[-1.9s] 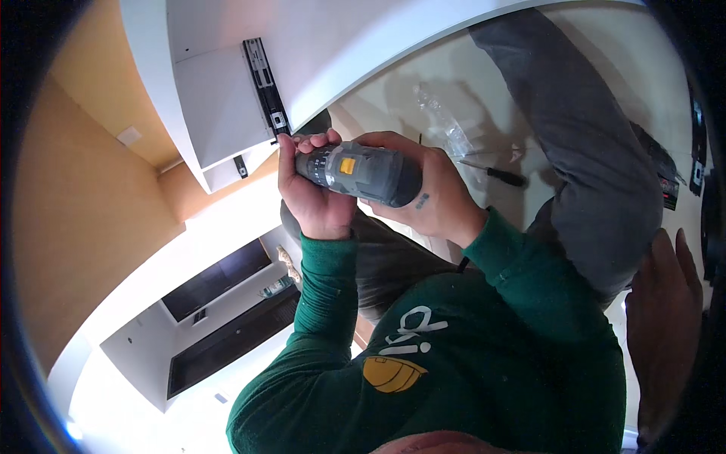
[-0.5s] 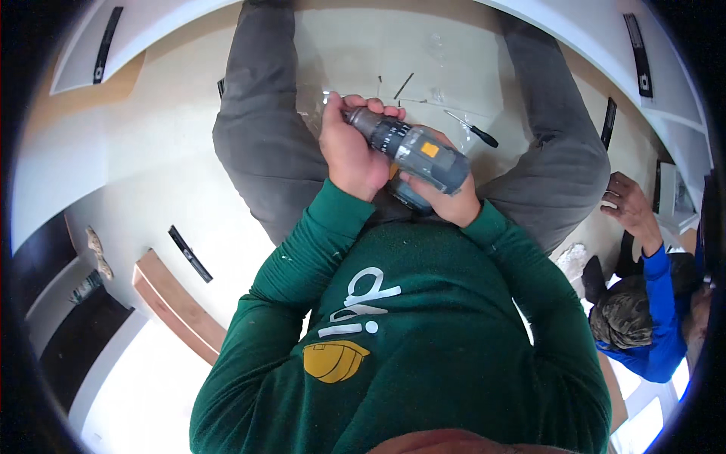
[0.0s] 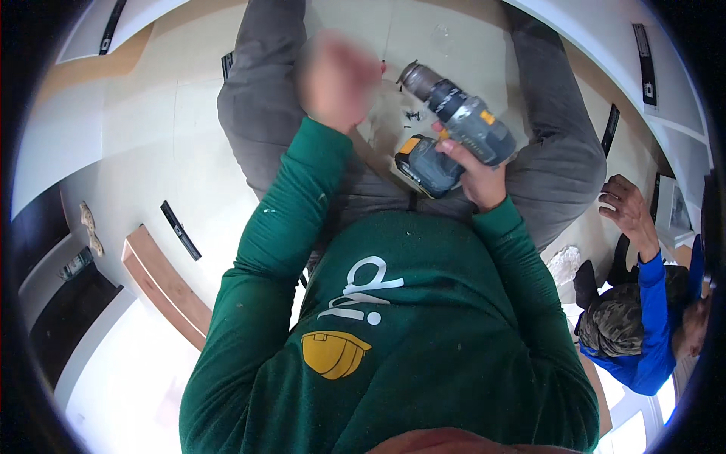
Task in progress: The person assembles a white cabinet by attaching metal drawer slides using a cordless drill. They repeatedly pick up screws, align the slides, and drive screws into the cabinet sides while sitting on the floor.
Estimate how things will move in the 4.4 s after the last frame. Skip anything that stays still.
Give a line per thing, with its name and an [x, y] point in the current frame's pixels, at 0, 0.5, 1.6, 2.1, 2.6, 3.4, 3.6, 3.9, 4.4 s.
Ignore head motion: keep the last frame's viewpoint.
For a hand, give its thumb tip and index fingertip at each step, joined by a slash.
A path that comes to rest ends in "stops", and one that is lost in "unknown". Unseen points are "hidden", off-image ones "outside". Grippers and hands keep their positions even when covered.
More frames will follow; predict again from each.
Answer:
gray and yellow cordless drill: [459, 127] [480, 129] [507, 132] [524, 149] [505, 142] [521, 117] [550, 88] [534, 89] [543, 84]
left hand: [320, 35]/[347, 51] [372, 23]/[407, 37] [441, 32]/[483, 52] [475, 39]/[505, 66] [476, 36]/[501, 64] [384, 88]/[374, 85] [387, 86]/[383, 84] [390, 73]/[390, 78] [444, 4]/outside
right hand: [446, 144]/[449, 117] [471, 144]/[470, 108] [483, 153]/[489, 123] [490, 155]/[518, 122] [479, 145]/[511, 117] [511, 143]/[508, 123] [543, 129]/[541, 99] [534, 125]/[540, 80] [546, 116]/[544, 78]

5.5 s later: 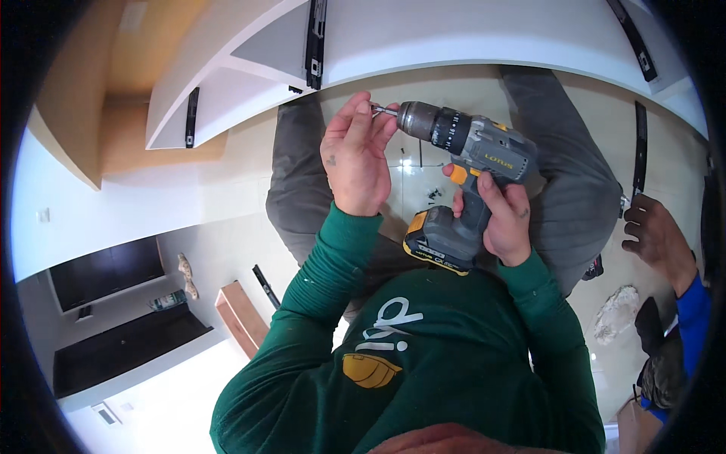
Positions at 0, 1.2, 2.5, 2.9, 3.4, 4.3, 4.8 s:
gray and yellow cordless drill: [471, 165] [376, 37] [395, 55] [437, 58] [435, 62] [366, 35] [354, 32]
small screw: [374, 110] hidden hidden hidden [354, 5] hidden hidden
left hand: [361, 106]/[367, 95] outside [319, 22]/[343, 19] [335, 8]/[353, 8] [343, 7]/[352, 8] [298, 25]/[344, 18] [303, 23]/[343, 17]
right hand: [484, 172]/[467, 155] outside outside [437, 4]/[421, 17] [434, 7]/[419, 18] outside outside

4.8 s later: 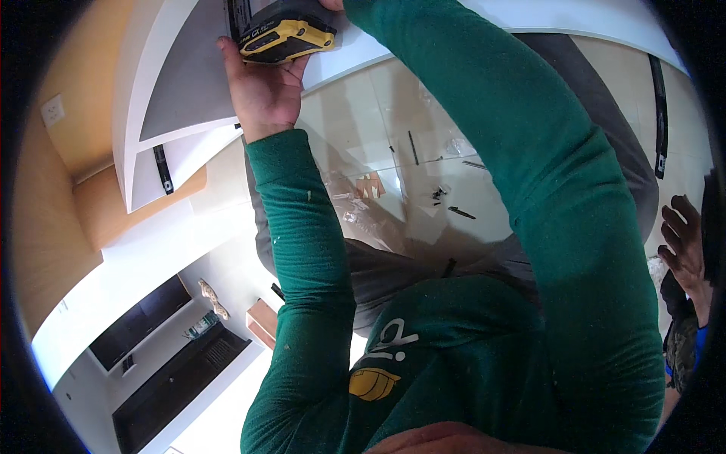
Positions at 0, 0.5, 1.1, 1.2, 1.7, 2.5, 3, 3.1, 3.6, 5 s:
gray and yellow cordless drill: [288, 30] [287, 29] [284, 28] [283, 29] [285, 29] [283, 30] [281, 30] [283, 29] [281, 28] [417, 44]
left hand: [217, 47]/[267, 17] [220, 45]/[264, 18] [223, 43]/[264, 17] [226, 41]/[267, 16] [231, 42]/[270, 16] [229, 43]/[266, 19] [224, 45]/[258, 20] [226, 44]/[260, 19] [225, 46]/[259, 19] [317, 109]/[342, 88]
right hand: outside outside outside outside outside outside outside outside outside [418, 4]/[400, 10]

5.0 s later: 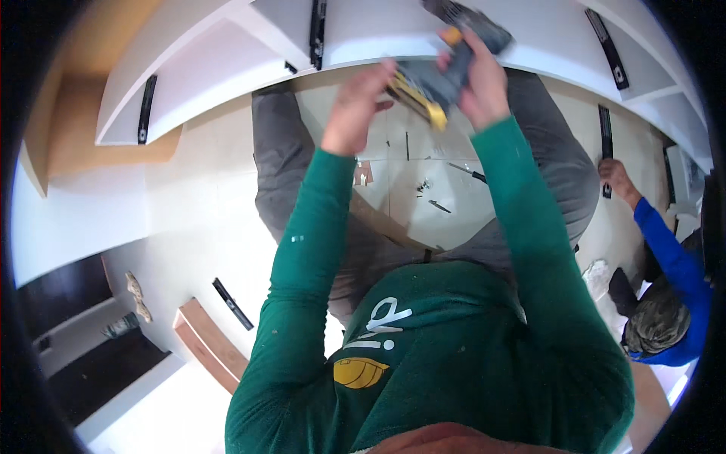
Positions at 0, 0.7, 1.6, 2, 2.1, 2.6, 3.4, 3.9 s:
gray and yellow cordless drill: [448, 62] [237, 294] [223, 243] stops
left hand: [392, 65]/[399, 66] [201, 232]/[207, 214] [196, 231]/[198, 227] [196, 233]/[200, 230] [185, 237]/[183, 240] [314, 190]/[288, 176] [406, 194]/[403, 170] [361, 193]/[348, 169]
right hand: [468, 35]/[453, 35] [293, 282]/[262, 263] outside outside [533, 450]/outside [545, 220]/[569, 191] [617, 108]/[622, 94] [574, 122]/[582, 106]

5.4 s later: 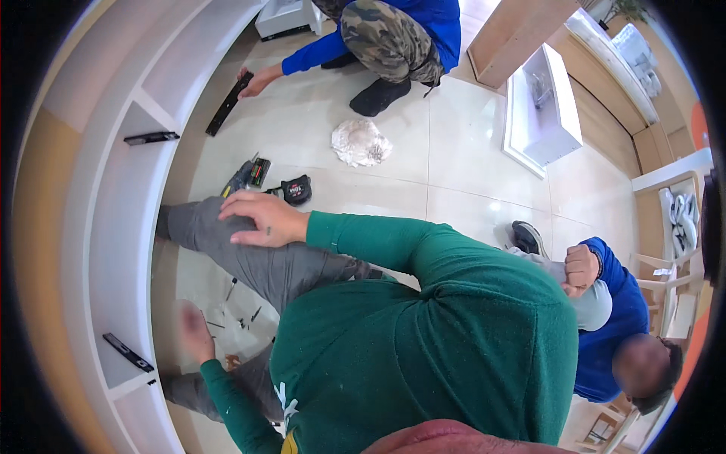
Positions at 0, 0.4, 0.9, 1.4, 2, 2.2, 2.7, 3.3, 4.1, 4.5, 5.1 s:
long plywood drawer box: [516, 36] [516, 36] [516, 36] [516, 36] [516, 36] [516, 36] [516, 36] [516, 36] [516, 36] [418, 46] [319, 73]
left hand: [198, 314]/[186, 304] [192, 332]/[180, 324] [147, 375]/[134, 364] [98, 403]/[84, 377] [136, 361]/[130, 346] [138, 357]/[127, 341] [212, 294]/[198, 263] [174, 261]/[165, 241] [321, 309]/[308, 264] [112, 140]/[91, 79] [318, 118]/[271, 81]
right hand: [239, 244]/[225, 220] [330, 100]/[340, 80] [516, 36]/[511, 33] [365, 168]/[380, 167] [465, 102]/[490, 95] [510, 73]/[527, 71] [266, 182]/[265, 179] [223, 241]/[221, 231] [351, 194]/[350, 187] [443, 156]/[423, 158] [405, 124]/[405, 120]

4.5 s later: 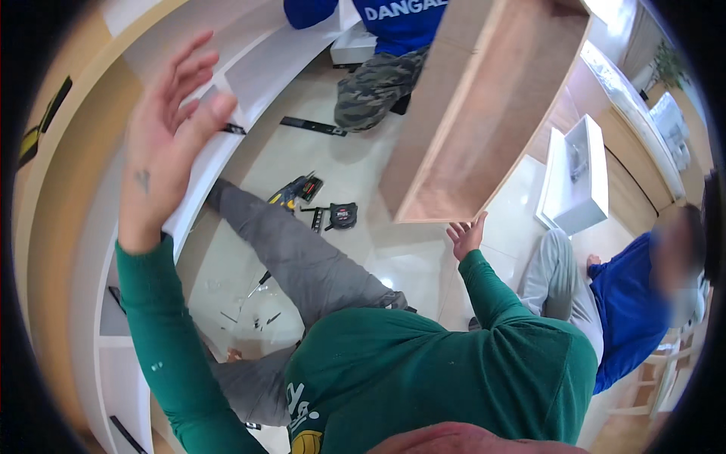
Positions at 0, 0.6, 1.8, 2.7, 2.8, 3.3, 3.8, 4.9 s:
long plywood drawer box: [485, 108] [426, 105] [324, 138] stops
left hand: [238, 97]/[221, 35] [393, 151]/[355, 106] [157, 237]/[156, 240] [160, 240]/[161, 242] [157, 244]/[158, 245] [175, 387]/[163, 384] [199, 335]/[191, 332] [167, 426]/[166, 427]
right hand: [484, 214]/[465, 213] [459, 176]/[459, 173] [249, 118]/[263, 108] [250, 118]/[262, 109] [246, 119]/[261, 109] [231, 218]/[226, 212] [239, 267]/[237, 259] [221, 283]/[219, 278]

